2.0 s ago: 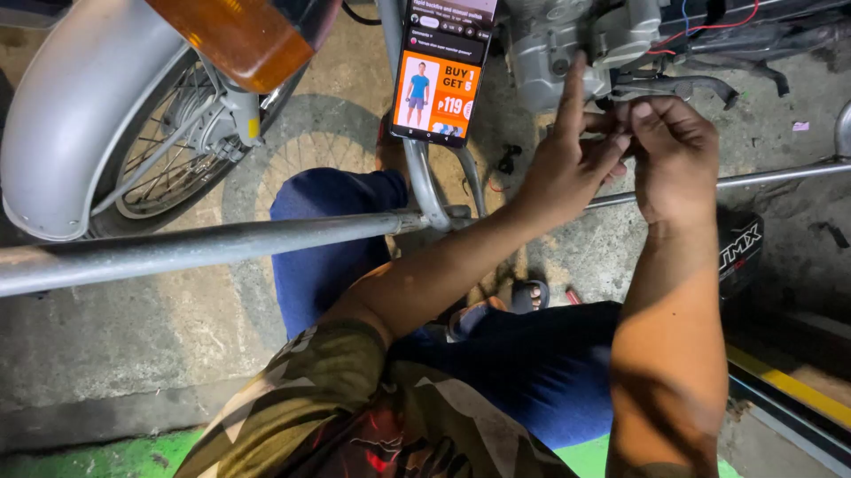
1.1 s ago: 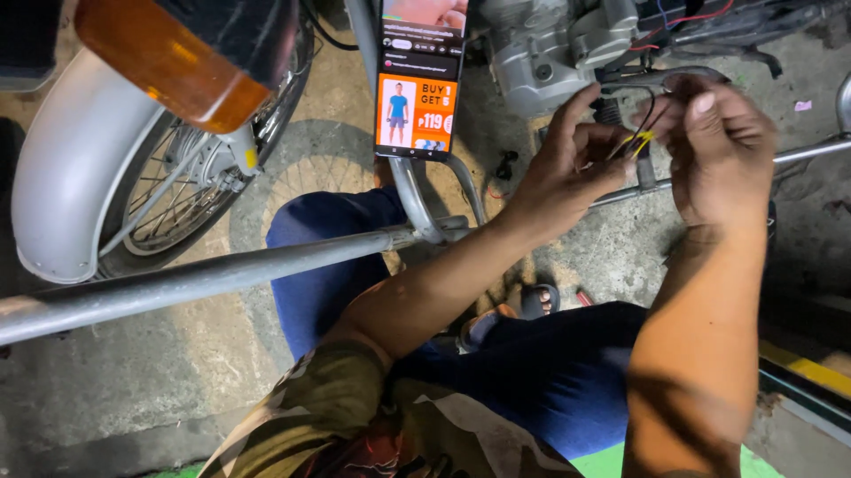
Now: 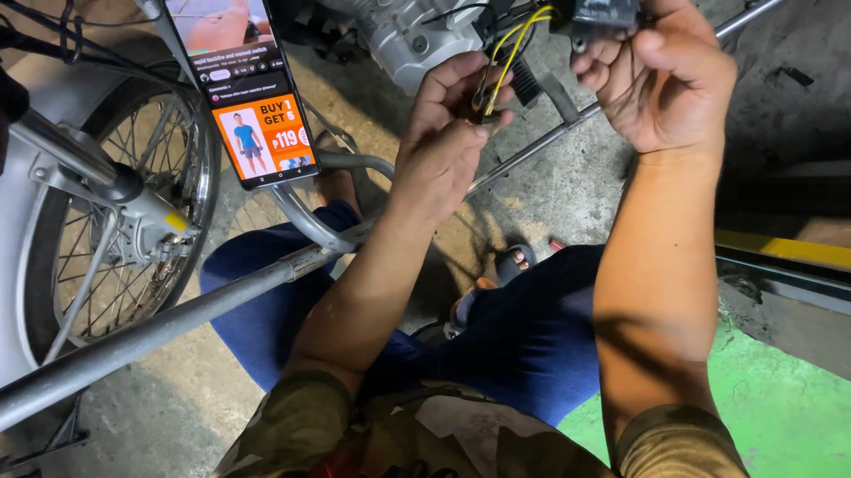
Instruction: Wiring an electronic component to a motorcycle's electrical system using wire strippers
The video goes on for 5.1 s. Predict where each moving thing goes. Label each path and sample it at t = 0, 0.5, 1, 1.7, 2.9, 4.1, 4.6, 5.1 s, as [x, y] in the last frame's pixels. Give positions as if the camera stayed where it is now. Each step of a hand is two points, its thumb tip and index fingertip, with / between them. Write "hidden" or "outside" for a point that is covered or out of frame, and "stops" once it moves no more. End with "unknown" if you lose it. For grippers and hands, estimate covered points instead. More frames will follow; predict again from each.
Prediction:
black 12V relay with yellow wires and connector: [598, 17] [589, 12] [555, 63] [525, 82] [515, 78] [519, 74] [519, 75] [516, 81]
left hand: [485, 133]/[480, 65] [492, 129]/[492, 73] [507, 121]/[516, 100] [506, 109]/[516, 99] stops
right hand: [643, 49]/outside [614, 19]/outside [581, 64]/[574, 13] [564, 57]/[565, 36] [552, 63]/[549, 46] [552, 61]/[548, 45] [552, 64]/[547, 49] [543, 71]/[537, 79]

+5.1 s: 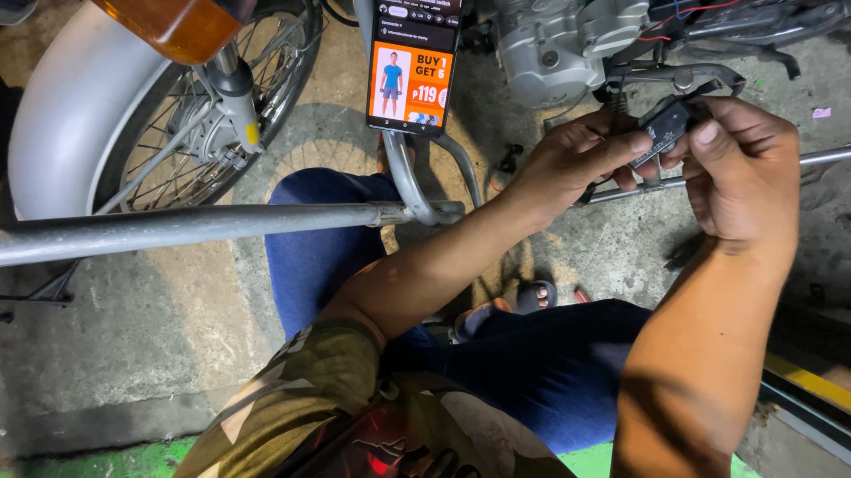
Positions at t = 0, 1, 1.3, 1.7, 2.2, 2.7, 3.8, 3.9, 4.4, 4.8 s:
black 12V relay with yellow wires and connector: [662, 129] [662, 130] [663, 129] [662, 131] [662, 129] [662, 129] [717, 111] [725, 109] [763, 99] [781, 104]
left hand: [645, 144]/[653, 142] [644, 146]/[650, 145] [644, 145]/[649, 145] [645, 147]/[652, 146] [645, 143]/[651, 145] [644, 144]/[650, 145] [630, 138]/[637, 116] [635, 152]/[644, 125] [623, 170]/[644, 122] [615, 164]/[634, 120]
right hand: [698, 130]/[675, 135] [696, 127]/[677, 144] [697, 130]/[677, 147] [698, 130]/[677, 147] [696, 130]/[677, 146] [697, 129]/[675, 150] [768, 91]/[724, 89] [779, 89]/[727, 90] [832, 91]/[774, 81] outside/[782, 78]

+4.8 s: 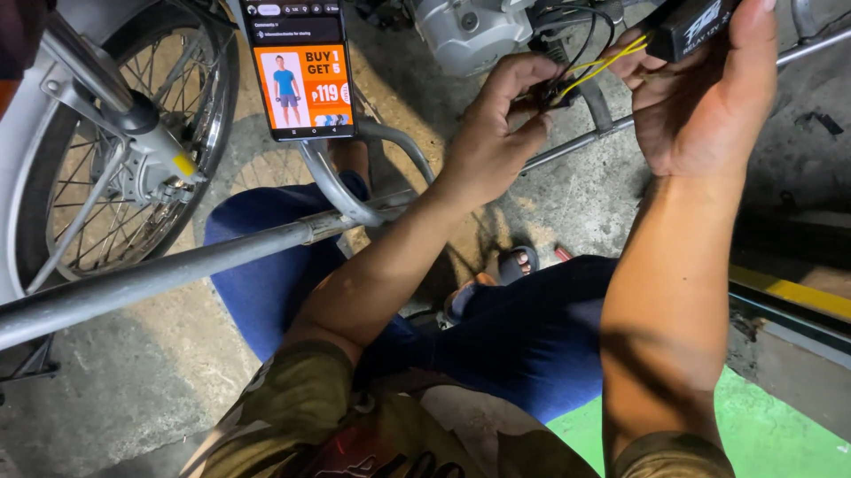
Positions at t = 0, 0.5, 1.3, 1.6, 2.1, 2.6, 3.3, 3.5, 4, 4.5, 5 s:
black 12V relay with yellow wires and connector: [691, 25] [699, 27] [704, 24] [707, 23] [711, 22] [712, 22] [703, 21] [690, 18] [688, 16] [696, 12] [692, 9]
left hand: [546, 122]/[553, 72] [553, 122]/[556, 83] [557, 118]/[558, 77] [555, 115]/[555, 64] [553, 109]/[549, 54] [540, 97]/[540, 45] [523, 83]/[520, 38] [512, 76]/[509, 35] [507, 74]/[504, 27] [500, 71]/[494, 22] [496, 66]/[496, 22]
right hand: [756, 2]/outside [756, 4]/outside outside outside outside outside/[668, 1] [797, 8]/outside [796, 6]/outside [665, 61]/outside [680, 43]/outside [697, 22]/outside

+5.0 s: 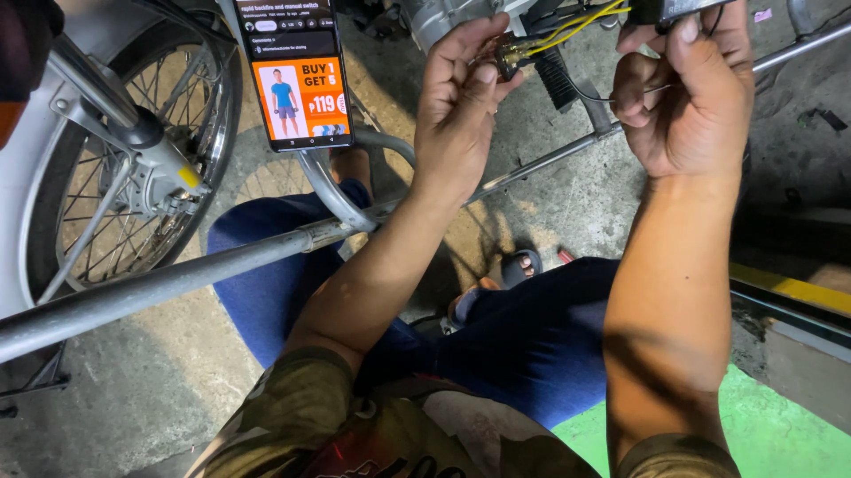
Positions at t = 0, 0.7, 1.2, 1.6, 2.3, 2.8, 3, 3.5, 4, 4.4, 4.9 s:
black 12V relay with yellow wires and connector: [678, 11] outside outside outside outside outside outside outside outside [656, 3] [637, 1]
left hand: [488, 72]/[487, 29] [497, 68]/[486, 20] [520, 80]/[491, 19] [519, 79]/[493, 24] [522, 86]/[495, 32] [516, 83]/[492, 32] [516, 86]/[493, 28] [525, 100]/[507, 25] [521, 101]/[501, 24] [515, 99]/[495, 29] [514, 98]/[496, 37]
right hand: [683, 23]/outside [684, 24]/[688, 7] [676, 28]/outside [677, 25]/outside [676, 13]/outside outside/[660, 34] outside/[673, 50] outside/[679, 43] [696, 6]/outside [677, 7]/outside [712, 4]/[676, 24]

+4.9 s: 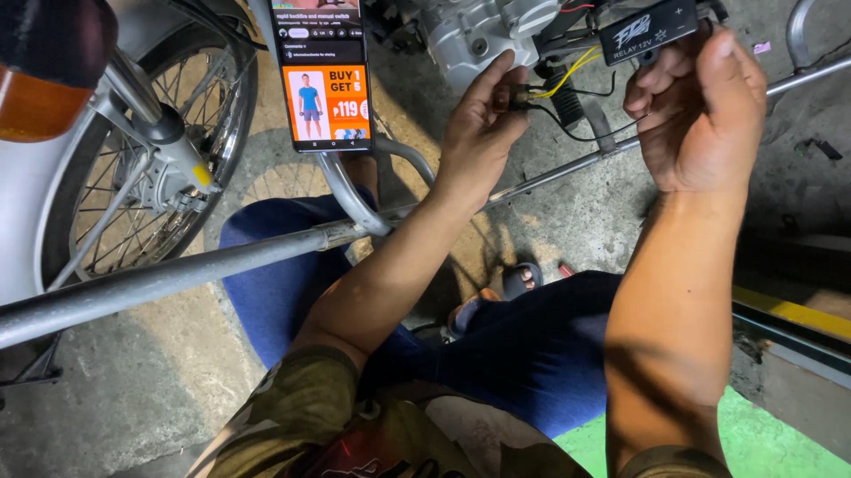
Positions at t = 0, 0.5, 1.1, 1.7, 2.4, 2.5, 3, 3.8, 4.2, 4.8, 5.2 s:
black 12V relay with yellow wires and connector: [648, 31] [646, 32] [639, 32] [642, 43] [634, 47] [634, 47] [631, 49] [615, 53] [611, 54] [568, 87] [560, 95]
left hand: [526, 115]/[511, 57] [527, 114]/[513, 56] [521, 113]/[507, 59] [536, 124]/[526, 68] [538, 130]/[530, 74] [538, 129]/[532, 73] [539, 129]/[533, 75] [543, 130]/[530, 76] [531, 128]/[520, 62] [559, 123]/[557, 86] [562, 124]/[557, 87]
right hand: [719, 37]/[684, 54] [738, 27]/[669, 56] [721, 27]/[655, 68] [672, 46]/[662, 73] [666, 46]/[661, 75] [666, 46]/[661, 78] [665, 47]/[663, 77] [648, 46]/[644, 77] [645, 46]/[621, 81] [594, 92]/[583, 80] [581, 100]/[573, 73]

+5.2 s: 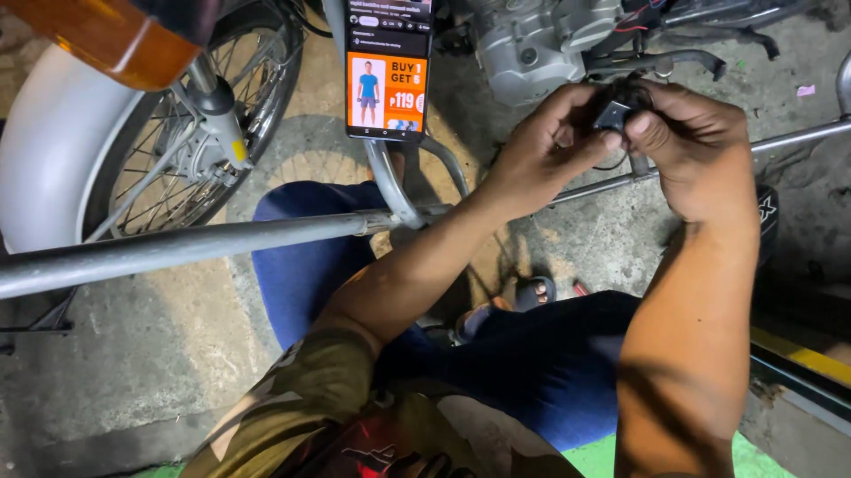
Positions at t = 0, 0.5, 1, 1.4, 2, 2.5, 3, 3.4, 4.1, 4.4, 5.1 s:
black 12V relay with yellow wires and connector: [613, 113] [598, 114] [594, 142] [594, 145] [593, 139] [578, 112] [573, 94] [555, 110] [568, 120] [562, 154] [599, 160]
left hand: [613, 141]/[612, 105] [610, 134]/[616, 82] [610, 141]/[604, 101] [610, 146]/[598, 114] [604, 133]/[593, 95] [581, 98]/[567, 68] [543, 79]/[554, 58] [528, 68]/[545, 59] [555, 80]/[565, 73] [563, 88]/[571, 81] [595, 117]/[605, 104]
right hand: [635, 120]/[627, 94] [637, 116]/[634, 88] [671, 103]/[672, 91] [662, 115]/[663, 108] [649, 113]/[652, 91] [595, 178]/[588, 141] [603, 175]/[605, 151] [597, 184]/[575, 145] [591, 153]/[589, 136] [558, 180]/[562, 159] [600, 189]/[601, 160]

